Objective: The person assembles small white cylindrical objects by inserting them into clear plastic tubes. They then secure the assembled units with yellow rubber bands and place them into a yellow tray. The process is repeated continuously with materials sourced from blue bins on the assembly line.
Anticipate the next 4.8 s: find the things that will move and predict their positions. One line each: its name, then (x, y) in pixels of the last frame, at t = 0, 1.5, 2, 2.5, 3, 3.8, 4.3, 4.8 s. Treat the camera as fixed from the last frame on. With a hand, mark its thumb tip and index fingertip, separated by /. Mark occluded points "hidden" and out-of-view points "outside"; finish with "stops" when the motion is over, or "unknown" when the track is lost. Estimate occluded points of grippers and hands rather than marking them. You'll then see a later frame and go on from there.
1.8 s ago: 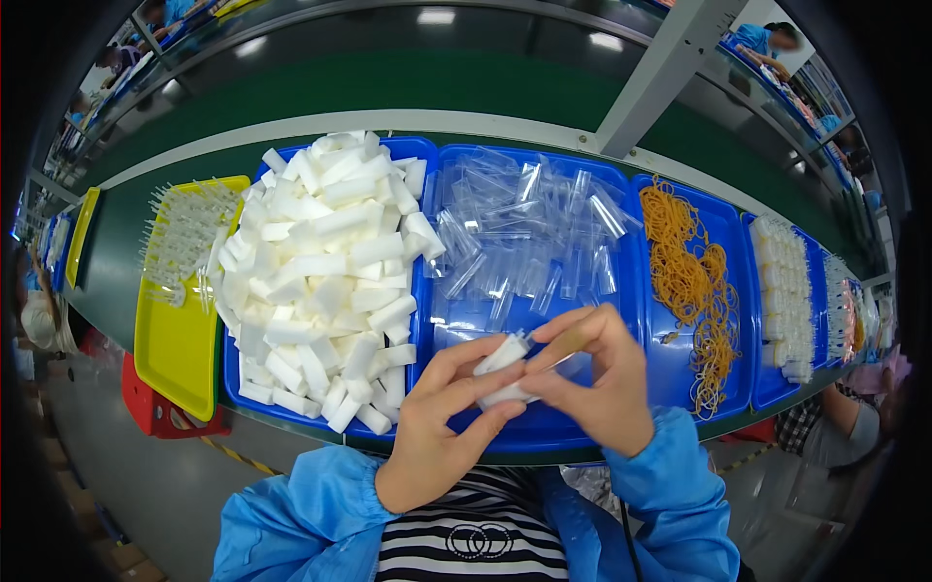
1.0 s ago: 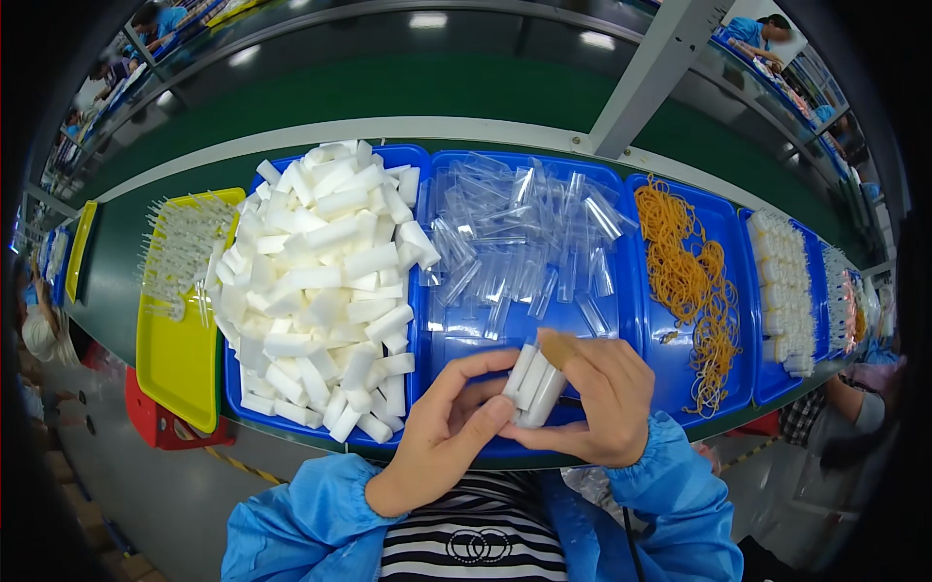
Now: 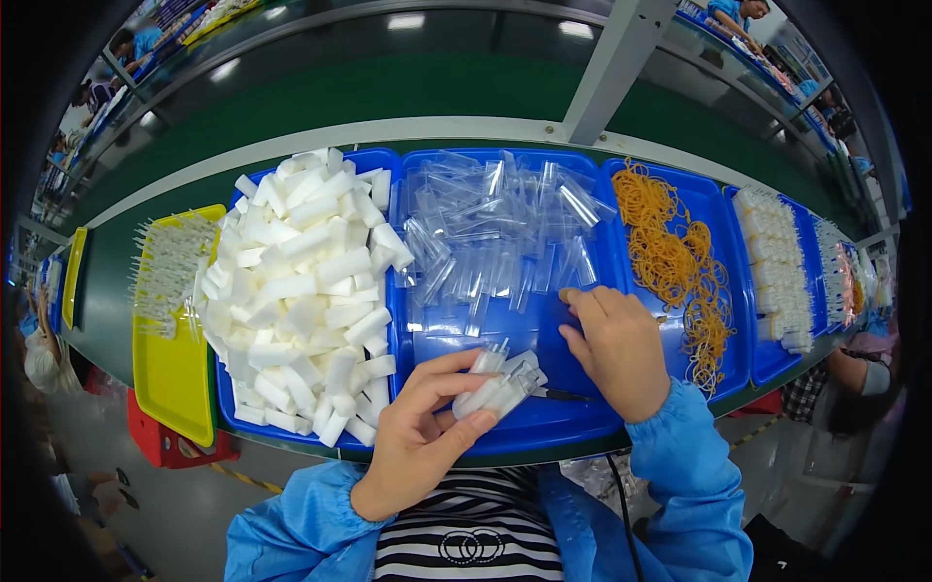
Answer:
bundle of white foam pieces in clear sleeves: (498, 386) (478, 364) (503, 367) (505, 398) (462, 417) (464, 408) (414, 390) (467, 427)
clear plastic tube: (574, 301) (506, 349) hidden hidden hidden hidden hidden hidden
yellow rubber band: hidden hidden hidden hidden hidden (667, 303) (482, 382) hidden
left hand: (487, 418)/(487, 379) (481, 398)/(482, 349) (498, 422)/(486, 339) (483, 404)/(490, 359) (509, 440)/(510, 387) (516, 435)/(495, 415) (487, 397)/(453, 381) (480, 419)/(466, 381)
right hand: (572, 331)/(574, 301) (515, 384)/(533, 312) (505, 401)/(514, 310) (505, 436)/(497, 347) (479, 461)/(459, 376) (690, 292)/(692, 285) (501, 398)/(509, 385) (463, 469)/(439, 381)

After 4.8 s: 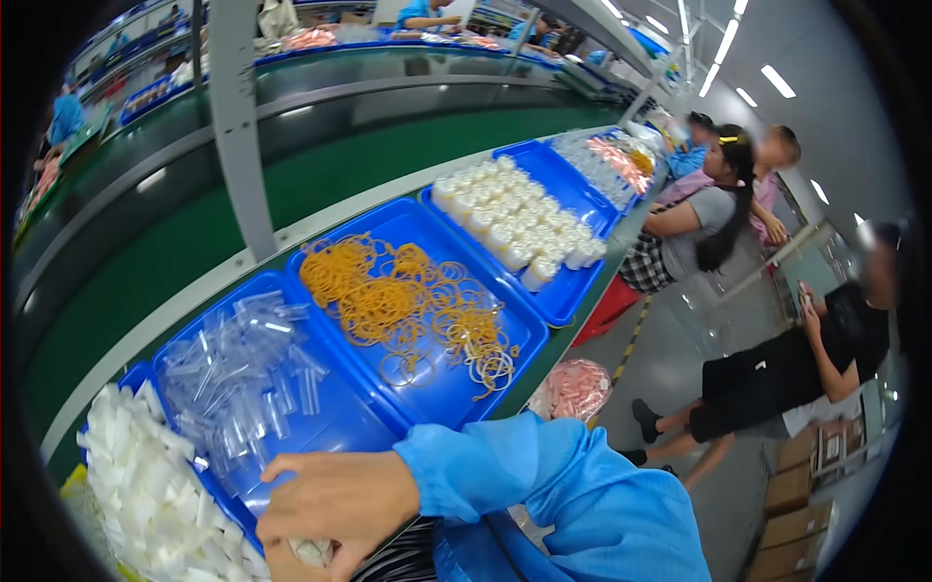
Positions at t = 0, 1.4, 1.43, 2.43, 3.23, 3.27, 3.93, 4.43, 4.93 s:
bundle of white foam pieces in clear sleeves: (310, 550) (277, 554) (271, 553) (342, 500) (322, 482) (323, 481) (333, 507) (333, 502) (532, 270)
yellow rubber band: hidden hidden hidden (331, 513) (312, 489) (313, 486) (322, 508) (335, 513) hidden
left hand: (311, 540)/(285, 517) (352, 543)/(316, 503) (347, 538)/(314, 495) (352, 537)/(307, 481) (292, 516)/(306, 486) (289, 514)/(312, 485) (322, 522)/(323, 485) (338, 531)/(305, 481) (360, 554)/(336, 515)
right hand: (334, 580)/(265, 529) outside/(254, 556) (309, 581)/(258, 544) (357, 528)/(297, 470) (362, 519)/(301, 435) (362, 524)/(298, 439) (352, 534)/(291, 483) (348, 539)/(303, 475) (536, 298)/(557, 264)

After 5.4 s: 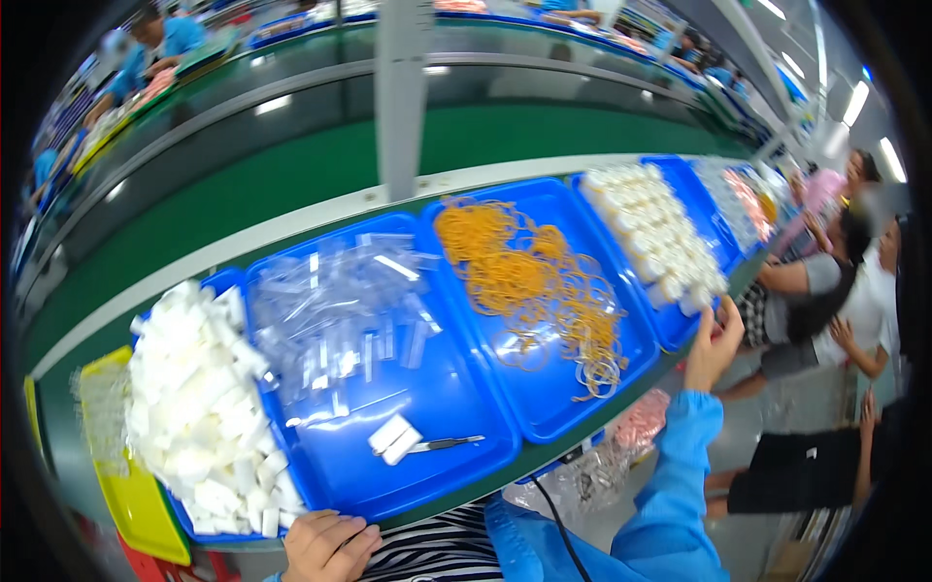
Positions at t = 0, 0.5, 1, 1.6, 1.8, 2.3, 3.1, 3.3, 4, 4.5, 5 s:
blue tray of white foam pieces: (207, 412) (208, 414) (205, 404) (207, 388) (209, 389) stops
blue tray of clear tubes: (376, 367) (380, 371) (377, 359) (381, 346) (384, 344) (361, 348) stops
white pronged plastic base: hidden hidden hidden hidden hidden hidden hidden hidden (151, 467) (354, 455) (378, 473)
white foam piece: (402, 447) (402, 447) (402, 447) (402, 447) (402, 447) (403, 417) (371, 402) (374, 401) (374, 438) (375, 471) (375, 403)
left hand: (374, 541)/(373, 528) (336, 541)/(342, 530) (318, 524)/(324, 507) (308, 509)/(314, 489) (312, 515)/(315, 491) (322, 521)/(326, 508) (216, 508)/(207, 503) (143, 483)/(134, 472) (147, 479)/(137, 457) (361, 490)/(332, 459) (373, 504)/(369, 494)
right hand: (704, 311)/(718, 300) (508, 406)/(516, 355) (506, 394)/(514, 349) (498, 366)/(504, 329) (501, 366)/(506, 328) (442, 433)/(432, 418) (393, 391)/(381, 382) (402, 390)/(381, 379) (394, 429)/(354, 423) (387, 469)/(357, 437) (392, 387)/(377, 366)

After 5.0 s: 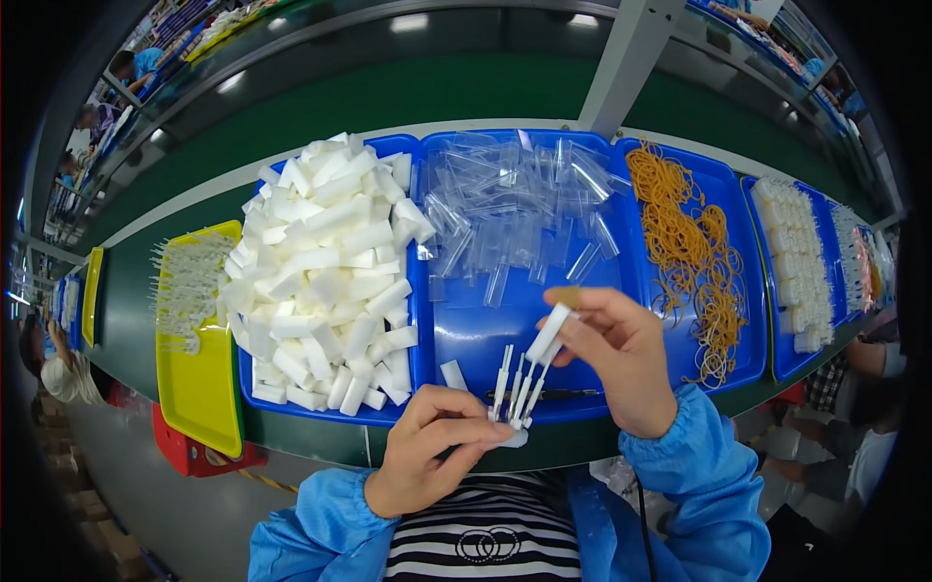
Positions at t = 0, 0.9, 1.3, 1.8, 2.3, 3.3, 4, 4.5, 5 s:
white pronged plastic base: (513, 407) (483, 381) (400, 369) (451, 380) (488, 378) (474, 416) (410, 391) (473, 400) (409, 390)
white foam piece: (549, 333) (510, 385) (420, 357) (469, 366) hidden hidden hidden hidden hidden
white foam piece: (454, 377) (454, 377) (454, 377) (517, 339) (499, 392) (480, 415) hidden hidden hidden
white foam piece: hidden hidden hidden hidden hidden hidden (449, 342) (489, 390) hidden
left hand: (490, 439)/(500, 428) (476, 414)/(479, 400) (407, 398)/(402, 394) (443, 421)/(466, 402) (486, 429)/(505, 404) (464, 442)/(459, 432) (415, 423)/(419, 415) (463, 445)/(485, 431) (417, 426)/(407, 422)
right hand: (566, 321)/(551, 294) (534, 378)/(527, 349) (474, 371)/(488, 349) (511, 331)/(505, 306) (515, 396)/(498, 366) (498, 395)/(483, 369) (477, 344)/(449, 332) (515, 368)/(493, 358) (440, 336)/(419, 308)

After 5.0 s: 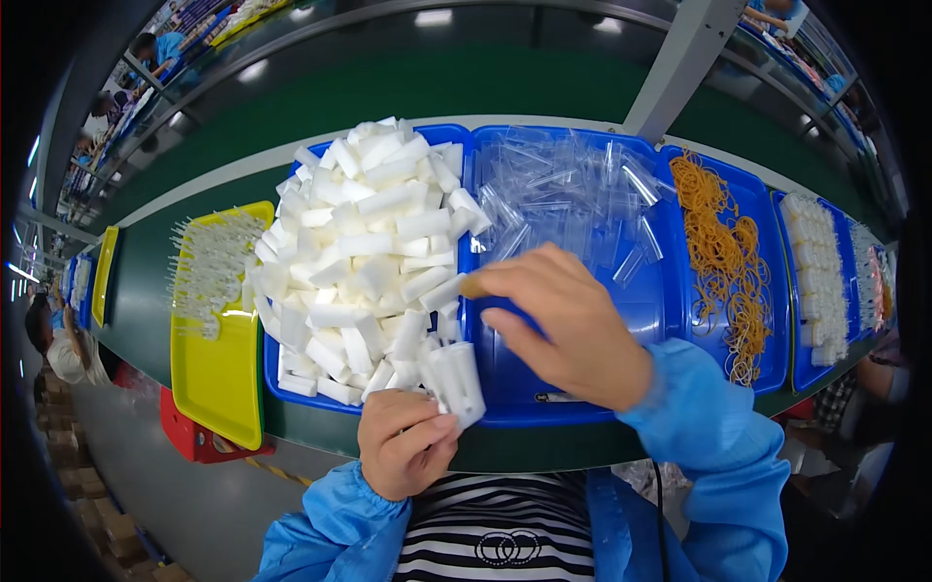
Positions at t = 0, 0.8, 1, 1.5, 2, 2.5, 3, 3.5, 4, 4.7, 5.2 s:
white pronged plastic base: (453, 387) (517, 412) (520, 412) (513, 398) (510, 427) (386, 413) (508, 428) (527, 422) stops
white foam piece: (444, 292) (550, 342) (553, 344) (524, 382) (512, 433) hidden hidden hidden hidden hidden hidden
white foam piece: hidden hidden hidden hidden hidden hidden (522, 342) (551, 365) (549, 385) stops
left hand: (456, 424)/(453, 421) (495, 452)/(524, 450) (498, 454)/(528, 450) (498, 446)/(523, 429) (498, 443)/(485, 422) (403, 443)/(391, 442) (485, 475)/(513, 460) (507, 469)/(530, 450) (509, 472)/(537, 456) (510, 466)/(537, 451) (508, 458)/(527, 446)
right hand: (494, 331)/(476, 301) (567, 323)/(534, 300) (573, 329)/(543, 301) (545, 368)/(528, 341) (523, 412)/(517, 402) (435, 345)/(396, 332) (530, 353)/(508, 299) (559, 360)/(540, 334) (563, 379)/(555, 378) (565, 384)/(525, 358) (568, 377)/(548, 359)

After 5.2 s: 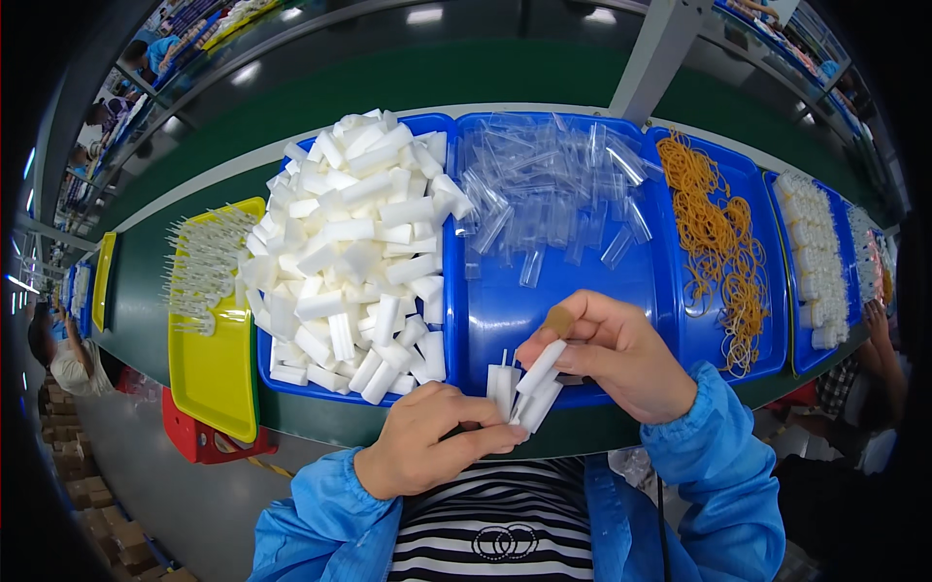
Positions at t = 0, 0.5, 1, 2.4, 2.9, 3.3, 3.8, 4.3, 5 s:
white pronged plastic base: (520, 403) (513, 393) (544, 386) (523, 366) (523, 373) (524, 367) (539, 368) (543, 388) (531, 369)
white foam piece: (542, 367) (521, 393) hidden hidden hidden hidden hidden hidden hidden
clear plastic tube: (616, 247) (616, 247) (616, 247) (592, 334) (577, 357) (582, 353) (589, 344) (551, 395) hidden
left hand: (500, 443)/(518, 430) (489, 433)/(502, 415) (511, 395)/(516, 365) (509, 392)/(509, 355) (522, 390)/(521, 359) (530, 386)/(527, 355) (511, 399)/(499, 365) (529, 419)/(531, 374) (522, 398)/(525, 363)
right hand: (556, 358)/(535, 340) (543, 389)/(529, 369) (566, 420)/(568, 391) (606, 340)/(622, 291) (574, 369)/(591, 326) (568, 369)/(586, 338) (579, 371)/(600, 331) (573, 418)/(576, 375) (603, 323)/(608, 285)

